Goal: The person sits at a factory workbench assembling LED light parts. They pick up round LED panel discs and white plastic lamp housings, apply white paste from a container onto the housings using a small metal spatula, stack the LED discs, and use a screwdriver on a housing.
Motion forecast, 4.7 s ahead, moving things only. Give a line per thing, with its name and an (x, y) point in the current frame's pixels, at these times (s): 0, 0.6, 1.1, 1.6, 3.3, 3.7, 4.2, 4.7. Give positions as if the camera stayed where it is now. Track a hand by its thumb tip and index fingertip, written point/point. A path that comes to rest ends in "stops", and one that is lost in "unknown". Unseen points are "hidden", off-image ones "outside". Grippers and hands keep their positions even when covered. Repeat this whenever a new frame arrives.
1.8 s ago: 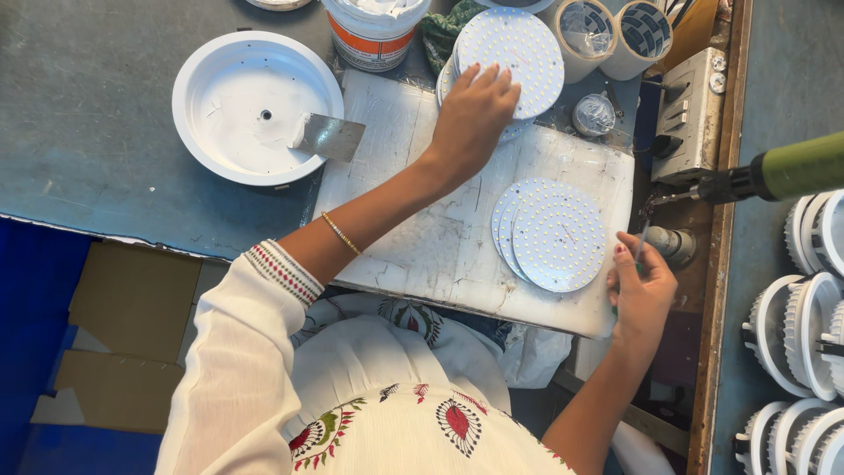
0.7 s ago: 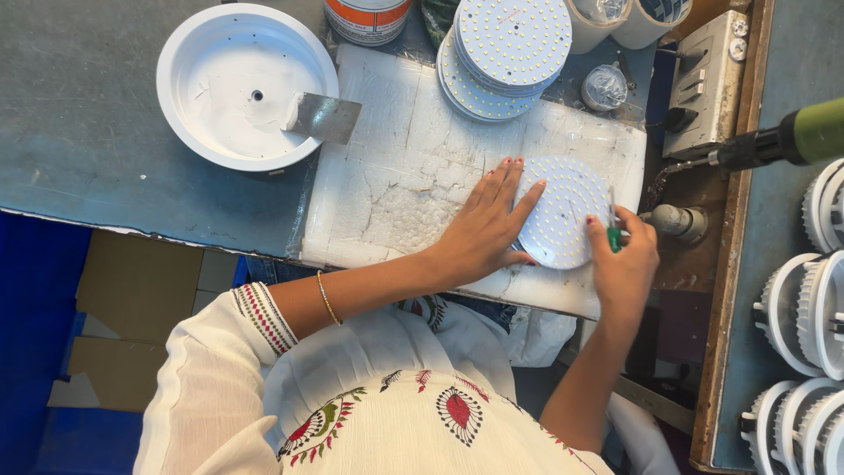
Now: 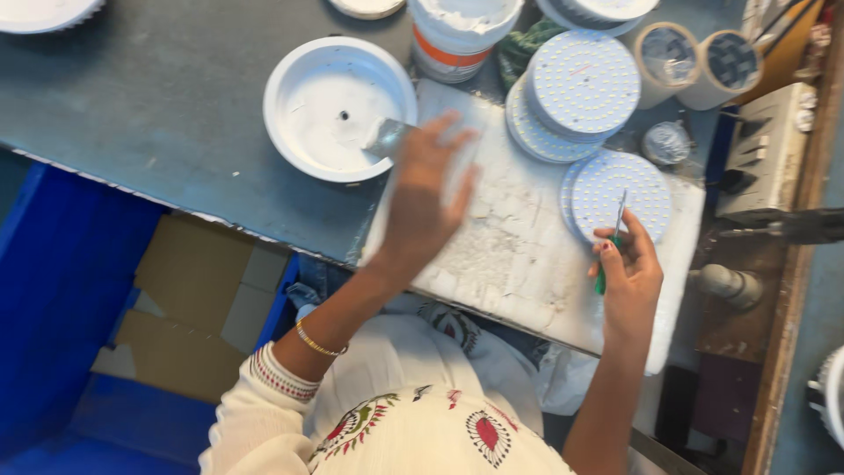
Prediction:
green-handled screwdriver: (611, 248) (423, 167) hidden hidden (378, 143) stops
small metal spatula: (388, 139) (388, 139) (481, 194) (671, 296) outside outside outside outside
round white lamp housing: (340, 110) (343, 112) (403, 184) (467, 223) (474, 230) stops
round LED panel disc: (621, 199) (621, 199) (621, 199) (621, 199) (318, 169) (354, 153) (391, 126) (409, 119)
left hand: (469, 175)/(467, 134) (271, 88)/(281, 80) (344, 161)/(361, 150) (426, 191)/(437, 173) (199, 171)/(347, 110) (256, 137)/(377, 101) (309, 103)/(409, 79) (333, 94)/(431, 76)
right hand: (602, 243)/(618, 210) (443, 131)/(460, 106) (508, 202)/(506, 183) (689, 314)/(687, 308) outside outside outside outside

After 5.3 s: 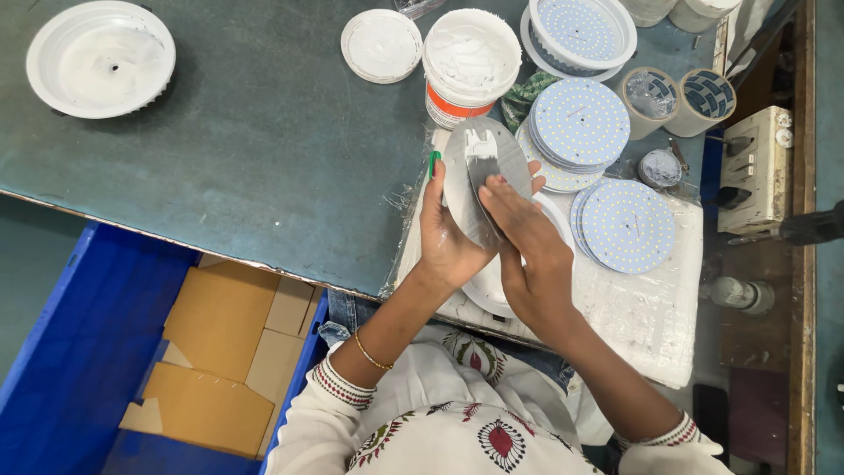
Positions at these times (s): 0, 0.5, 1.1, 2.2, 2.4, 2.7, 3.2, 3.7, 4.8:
small metal spatula: (483, 169) (557, 186) (569, 189) (546, 198) (545, 226) (559, 230) (551, 251) (580, 229) (527, 268)
round LED panel disc: (485, 182) (501, 201) (512, 213) (511, 215) (502, 214) (508, 210) (530, 201) (517, 180) (515, 200)
left hand: (431, 163)/(505, 144) (469, 188)/(514, 168) (498, 208)/(522, 167) (469, 181)/(533, 187) (463, 175)/(523, 181) (471, 178)/(529, 186) (525, 207)/(525, 152) (520, 218)/(507, 136) (476, 180)/(539, 183)
right hand: (508, 229)/(486, 188) (544, 193)/(538, 157) (558, 194)/(557, 172) (556, 201)/(541, 184) (552, 227)/(536, 210) (562, 243)/(550, 217) (540, 251)/(539, 233) (570, 237)/(571, 228) (530, 267)/(520, 239)

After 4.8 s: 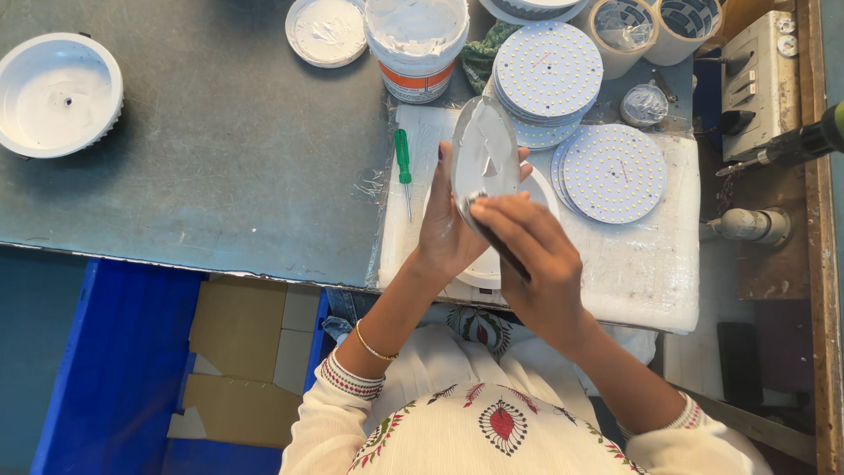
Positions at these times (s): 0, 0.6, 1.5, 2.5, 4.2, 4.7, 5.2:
small metal spatula: (496, 235) (515, 237) (549, 148) (652, 207) (638, 205) (628, 206) (626, 208)
round LED panel disc: (485, 164) (482, 170) (508, 183) (487, 222) hidden hidden hidden
left hand: (436, 149)/(508, 140) (438, 150)/(501, 142) (469, 168)/(522, 154) (508, 274)/(515, 221) unknown
right hand: (501, 233)/(481, 206) (516, 238)/(502, 211) (536, 162)/(531, 129) (649, 213)/(649, 197) (643, 215)/(643, 199) (629, 212)/(631, 199) (628, 213)/(629, 197)

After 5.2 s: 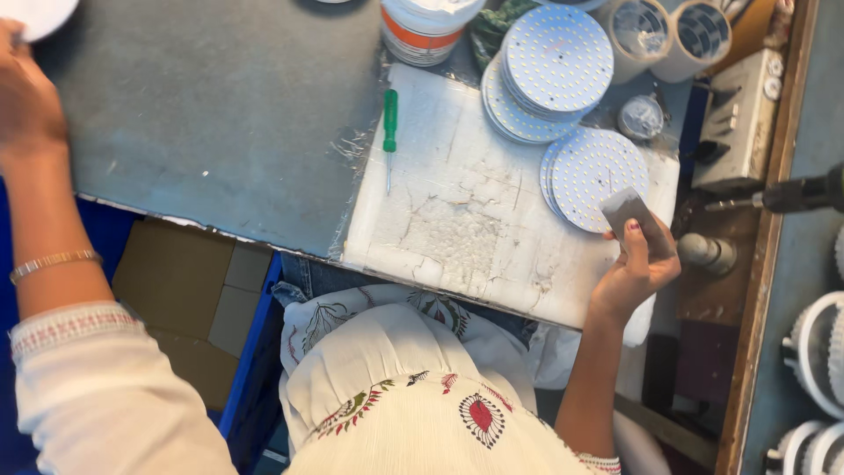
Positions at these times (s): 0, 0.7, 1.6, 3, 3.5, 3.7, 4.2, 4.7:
small metal spatula: (630, 219) (658, 229) outside outside outside (500, 71) (469, 156) (556, 155)
round LED panel disc: (599, 179) (599, 179) hidden (449, 162) (430, 131) (442, 130) (464, 149) (481, 171)
right hand: (632, 225)/(635, 209) (658, 229)/(664, 218) outside outside outside (504, 94)/(503, 56) (483, 205)/(469, 146) (554, 157)/(547, 152)

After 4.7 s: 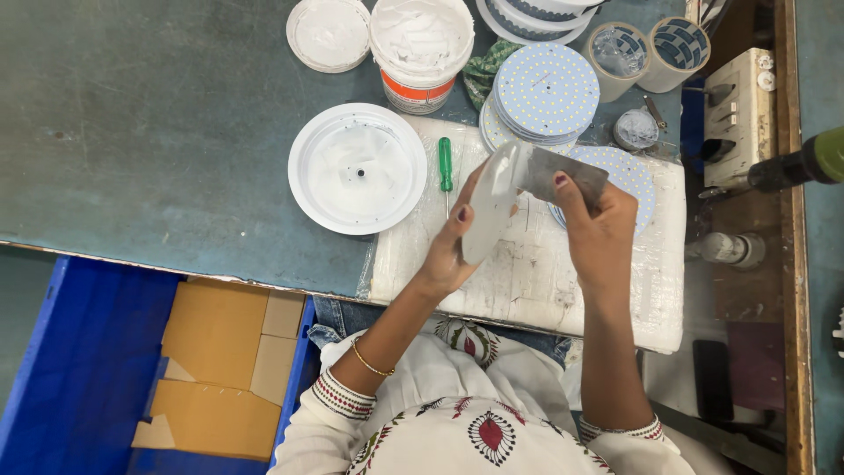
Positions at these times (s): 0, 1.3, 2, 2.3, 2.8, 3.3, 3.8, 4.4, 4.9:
small metal spatula: (562, 178) (542, 192) (538, 231) (537, 243) (571, 213) (536, 236) (510, 240) (539, 216) (511, 205)
round LED panel disc: (493, 202) (510, 217) (503, 205) (513, 191) (515, 183) (508, 187) (503, 189) stops
left hand: (461, 208)/(498, 162) (469, 173)/(533, 182) (472, 183)/(511, 168) (505, 202)/(507, 148) (511, 212)/(506, 146) (486, 191)/(505, 139) (464, 173)/(520, 169) (455, 164)/(515, 159) (455, 167)/(514, 168)
right hand: (560, 181)/(553, 177) (550, 197)/(537, 186) (535, 235)/(531, 216) (523, 242)/(523, 227) (556, 219)/(562, 208) (525, 235)/(527, 221) (513, 240)/(500, 213) (544, 215)/(527, 195) (517, 214)/(506, 184)

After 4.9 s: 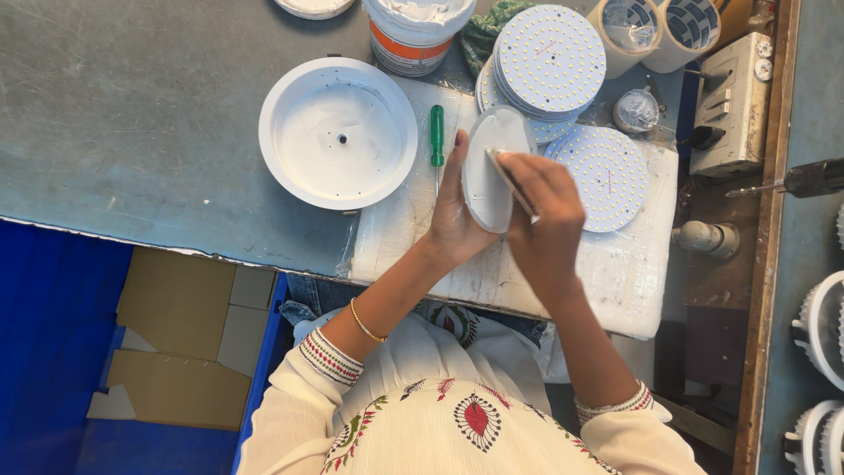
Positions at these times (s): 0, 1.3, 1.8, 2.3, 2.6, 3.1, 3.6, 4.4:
small metal spatula: (510, 182) (611, 192) (603, 196) (604, 202) (618, 216) (612, 208) (596, 219) hidden
round white lamp housing: (338, 133) (338, 133) (338, 133) (344, 145) (552, 144) (549, 38) outside outside
round LED panel disc: (498, 169) (347, 131) (343, 134) (344, 146) (545, 151) hidden hidden outside
left hand: (450, 136)/(513, 141) (393, 179)/(368, 96) (353, 152)/(336, 92) (293, 170)/(290, 154) (457, 176)/(467, 148) unknown
right hand: (516, 192)/(507, 159) (609, 202)/(617, 179) (602, 202)/(609, 181) (604, 205)/(609, 185) (613, 211)/(620, 191) (613, 214)/(617, 196) (591, 218)/(595, 198) outside

